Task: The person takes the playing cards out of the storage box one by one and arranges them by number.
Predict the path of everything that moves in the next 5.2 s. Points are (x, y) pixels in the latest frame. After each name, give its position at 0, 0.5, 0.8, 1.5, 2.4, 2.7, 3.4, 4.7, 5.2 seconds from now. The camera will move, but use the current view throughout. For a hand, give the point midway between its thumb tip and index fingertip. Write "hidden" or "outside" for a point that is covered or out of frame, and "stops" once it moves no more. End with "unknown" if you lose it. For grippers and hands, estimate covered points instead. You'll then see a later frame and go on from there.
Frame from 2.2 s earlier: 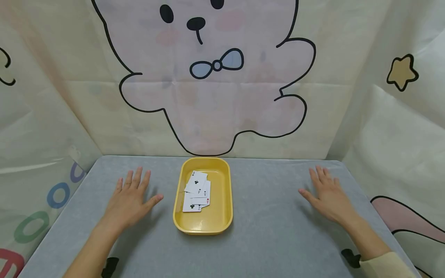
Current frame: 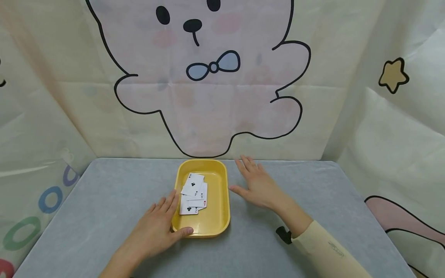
ace of clubs playing card: (193, 185) (193, 185) (193, 185) (192, 183) (192, 185) (191, 184) (196, 179) (235, 174) (241, 174)
right hand: (236, 174) (215, 174) (204, 175) (189, 182) (192, 186) (191, 185) (195, 181) (235, 176) (242, 177)

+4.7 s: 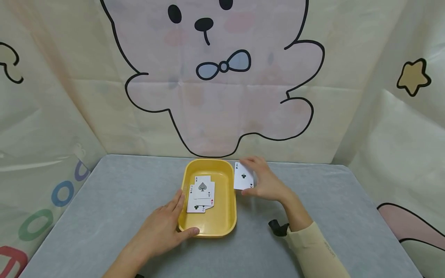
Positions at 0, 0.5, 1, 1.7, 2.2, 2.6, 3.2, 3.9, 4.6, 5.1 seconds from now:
ace of clubs playing card: (243, 176) (250, 176) (251, 182) (253, 186) (252, 187) (251, 192) stops
right hand: (243, 177) (250, 178) (254, 184) (255, 189) (255, 189) (256, 177) (243, 167) (206, 177) (196, 185) (199, 190)

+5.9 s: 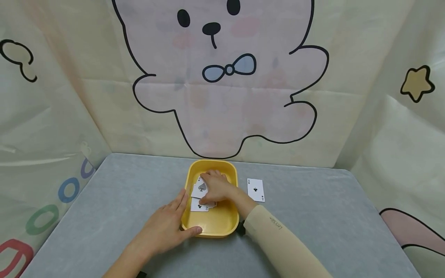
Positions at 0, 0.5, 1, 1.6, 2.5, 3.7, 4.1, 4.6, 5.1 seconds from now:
ace of spades playing card: (202, 187) (207, 182) (221, 176) (248, 173) (276, 188) (274, 193) stops
right hand: (201, 189) (207, 184) (222, 177) (248, 174) (279, 189) (278, 182) (273, 172) (247, 171) (223, 172)

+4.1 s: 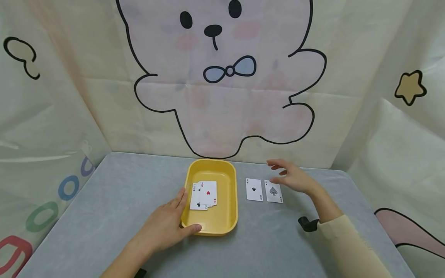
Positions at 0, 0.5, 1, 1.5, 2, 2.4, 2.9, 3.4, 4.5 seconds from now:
ace of hearts playing card: (208, 193) (208, 193) (208, 193) (208, 193) (208, 193) (208, 192) (208, 192) (207, 188) (222, 181)
right hand: (272, 172) (247, 170) (222, 171) (207, 182) (203, 190) (205, 193) (206, 195) (204, 190) (219, 181)

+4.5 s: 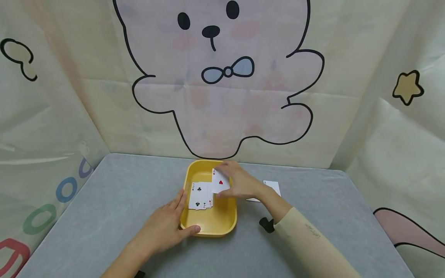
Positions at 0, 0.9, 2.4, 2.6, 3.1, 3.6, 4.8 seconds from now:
ace of hearts playing card: (220, 182) (253, 180) (294, 186) (295, 190) (293, 194) stops
right hand: (218, 182) (251, 179) (293, 187) (293, 190) (292, 195) (291, 195) (278, 174)

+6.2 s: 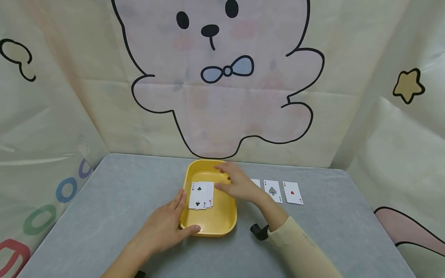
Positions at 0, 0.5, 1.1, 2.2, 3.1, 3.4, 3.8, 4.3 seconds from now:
two of clubs playing card: (198, 195) (198, 195) (198, 195) (198, 195) (204, 187) (207, 188) (215, 189) (230, 193)
right hand: (217, 178) (197, 189) (196, 196) (199, 198) (202, 190) (206, 190) (214, 191) (230, 194)

